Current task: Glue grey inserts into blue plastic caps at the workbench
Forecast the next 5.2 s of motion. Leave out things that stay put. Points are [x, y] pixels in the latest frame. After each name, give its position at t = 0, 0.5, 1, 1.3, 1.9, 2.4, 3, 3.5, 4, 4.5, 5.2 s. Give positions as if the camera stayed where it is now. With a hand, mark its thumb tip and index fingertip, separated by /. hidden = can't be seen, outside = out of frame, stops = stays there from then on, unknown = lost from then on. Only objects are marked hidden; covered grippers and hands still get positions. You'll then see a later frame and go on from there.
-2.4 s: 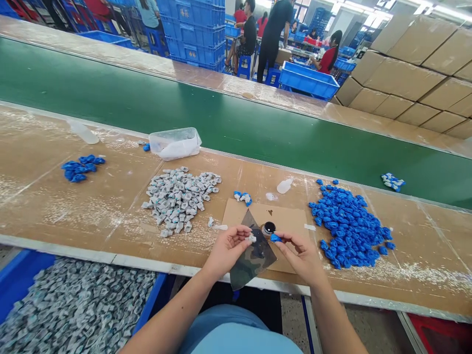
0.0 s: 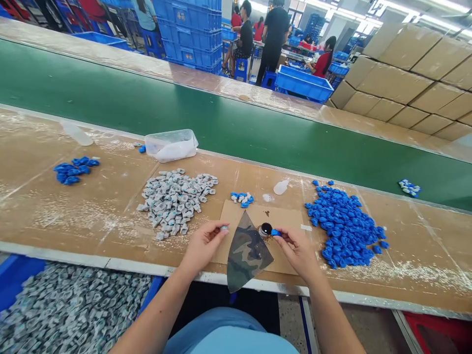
blue plastic cap: [275, 233] [271, 233] [273, 237] [263, 245] [266, 253] [270, 255] [237, 214] hidden hidden hidden hidden
grey insert: [223, 229] [241, 237] [253, 242] [257, 245] [260, 255] [264, 257] [232, 215] hidden hidden hidden hidden
blue plastic cap: hidden hidden hidden hidden hidden hidden hidden [325, 254] [300, 245] [285, 242] [280, 231]
left hand: [226, 231]/[228, 226] [246, 240]/[246, 234] [256, 246]/[253, 240] [261, 250]/[260, 239] [265, 257]/[265, 246] [272, 259]/[269, 250] [239, 218]/[231, 212] [223, 211]/[228, 203] [200, 210]/[203, 209] [197, 210]/[205, 208] [249, 239]/[250, 237]
right hand: [276, 236]/[271, 230] [273, 235]/[269, 232] [274, 240]/[270, 235] [267, 248]/[261, 243] [268, 258]/[263, 256] [273, 260]/[268, 256] [329, 254]/[326, 251] [321, 253]/[318, 248] [295, 248]/[300, 244] [283, 247]/[282, 239] [281, 236]/[275, 227]

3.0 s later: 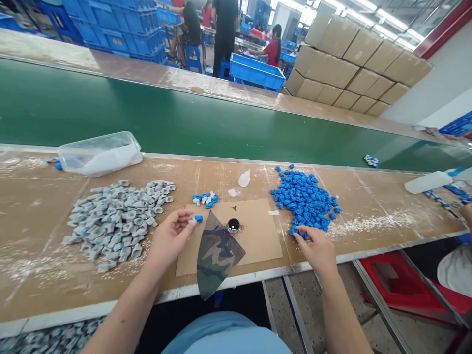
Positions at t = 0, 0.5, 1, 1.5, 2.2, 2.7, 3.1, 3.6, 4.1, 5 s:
blue plastic cap: hidden [293, 232] [268, 231] [253, 233] [246, 224] [239, 226] [239, 230] [230, 249] [231, 240] hidden
grey insert: hidden hidden hidden hidden [211, 241] [216, 242] [219, 242] [224, 252] [224, 243] hidden
left hand: [200, 221]/[193, 217] [185, 218]/[188, 208] [157, 223]/[161, 222] [152, 224]/[163, 220] [215, 241]/[217, 237] [219, 244]/[219, 238] [221, 246]/[220, 236] [228, 254]/[229, 242] [228, 242]/[226, 235] [142, 249]/[146, 239]
right hand: [294, 232]/[292, 230] [289, 232]/[287, 228] [262, 236]/[267, 230] [250, 238]/[250, 231] [247, 228]/[241, 220] [241, 228]/[236, 225] [241, 233]/[237, 229] [232, 253]/[227, 251] [240, 245]/[234, 241] unknown

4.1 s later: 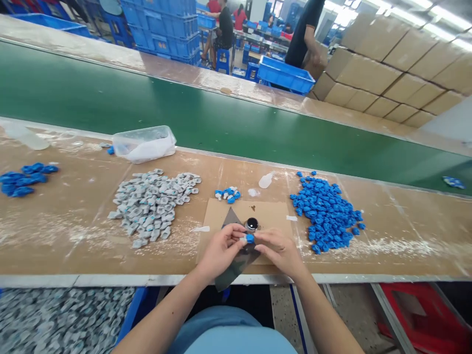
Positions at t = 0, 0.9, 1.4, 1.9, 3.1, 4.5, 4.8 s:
blue plastic cap: hidden hidden [270, 224] [259, 226] [245, 243] hidden hidden
grey insert: hidden hidden [178, 234] [213, 239] [239, 246] hidden hidden
bunch of blue caps with grey inserts: hidden [227, 196] [227, 196] [227, 196] [227, 196] [251, 140] [253, 143]
left hand: [248, 240]/[245, 232] [170, 232]/[173, 224] [178, 237]/[183, 234] [218, 242]/[217, 237] [246, 246]/[241, 241] [244, 147]/[241, 137] [203, 184]/[203, 171]

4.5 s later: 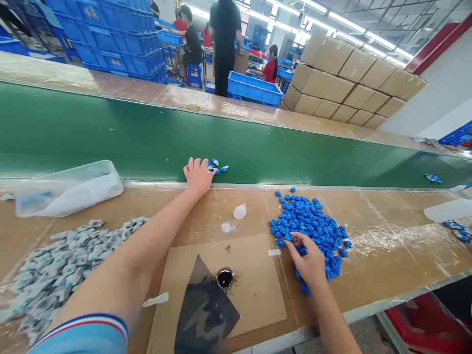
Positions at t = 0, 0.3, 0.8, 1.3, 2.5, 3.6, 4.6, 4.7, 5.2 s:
bunch of blue caps with grey inserts: [216, 167] [271, 209] stops
blue plastic cap: hidden [282, 259] [250, 282] [234, 292] [209, 329] outside outside outside [194, 239]
grey insert: hidden hidden hidden [139, 277] [199, 335] outside outside outside [189, 241]
left hand: [211, 173]/[207, 162] [156, 234]/[156, 216] [114, 281]/[125, 266] [147, 274]/[158, 260] [215, 316]/[216, 296] [218, 341]/[217, 328] outside/[220, 332] [227, 353]/[222, 331] [198, 233]/[199, 232]
right hand: [287, 240]/[288, 235] [278, 259]/[278, 249] [254, 282]/[254, 266] [241, 286]/[239, 275] [222, 317]/[215, 314] [225, 342]/[213, 349] outside/[217, 340] outside/[219, 332] [281, 242]/[280, 242]

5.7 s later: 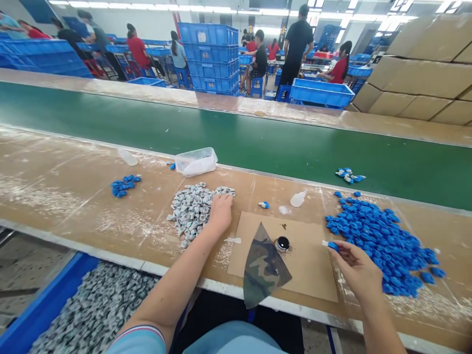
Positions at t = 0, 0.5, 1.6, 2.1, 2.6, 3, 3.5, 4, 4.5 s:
blue plastic cap: [333, 246] [290, 246] [281, 261] [284, 259] [262, 208] hidden hidden hidden hidden
grey insert: hidden hidden [274, 260] [278, 262] [258, 210] hidden hidden hidden hidden
blue plastic cap: hidden hidden hidden hidden hidden hidden [331, 240] [310, 249] [296, 247]
grey insert: hidden [226, 213] [226, 213] [226, 213] [226, 213] [233, 220] [244, 230] [263, 252] [264, 253]
left hand: [228, 205]/[236, 206] [244, 223]/[248, 222] [278, 264]/[276, 252] [285, 263]/[279, 256] [257, 213]/[260, 209] [222, 218]/[233, 217] [247, 234]/[248, 227] [266, 254]/[269, 249] [266, 255]/[269, 253]
right hand: [329, 248]/[331, 244] [293, 249]/[286, 243] [283, 264]/[278, 258] [286, 269]/[279, 260] [331, 231]/[328, 228] [329, 234]/[330, 237] [327, 240]/[326, 236] [308, 251]/[305, 247] [296, 252]/[291, 242]

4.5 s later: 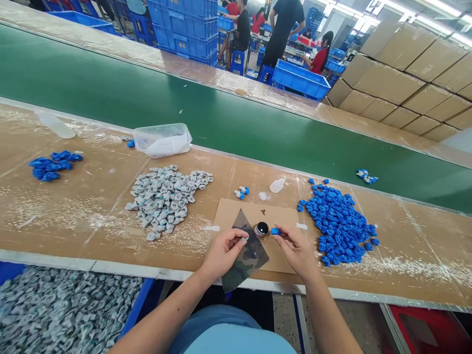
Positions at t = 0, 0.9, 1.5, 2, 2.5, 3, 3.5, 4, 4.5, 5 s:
blue plastic cap: [275, 231] [269, 237] [260, 250] [259, 249] [260, 255] [260, 263] [261, 266] [262, 277] [264, 278] [246, 237]
grey insert: [244, 239] [246, 238] [253, 251] [253, 249] [254, 257] [254, 266] [255, 268] hidden hidden hidden
left hand: [246, 241]/[248, 238] [246, 241]/[248, 233] [255, 253]/[256, 246] [253, 249]/[253, 241] [257, 255]/[257, 250] [256, 266]/[261, 254] [256, 269]/[256, 279] [261, 280]/[258, 296] [253, 279]/[266, 272] [241, 242]/[241, 242]
right hand: [275, 235]/[271, 227] [271, 241]/[265, 234] [262, 255]/[257, 251] [264, 253]/[259, 249] [265, 259]/[259, 254] [265, 268]/[255, 263] [263, 272]/[259, 262] [262, 284]/[257, 275] [274, 284]/[269, 274] [305, 265]/[299, 260]

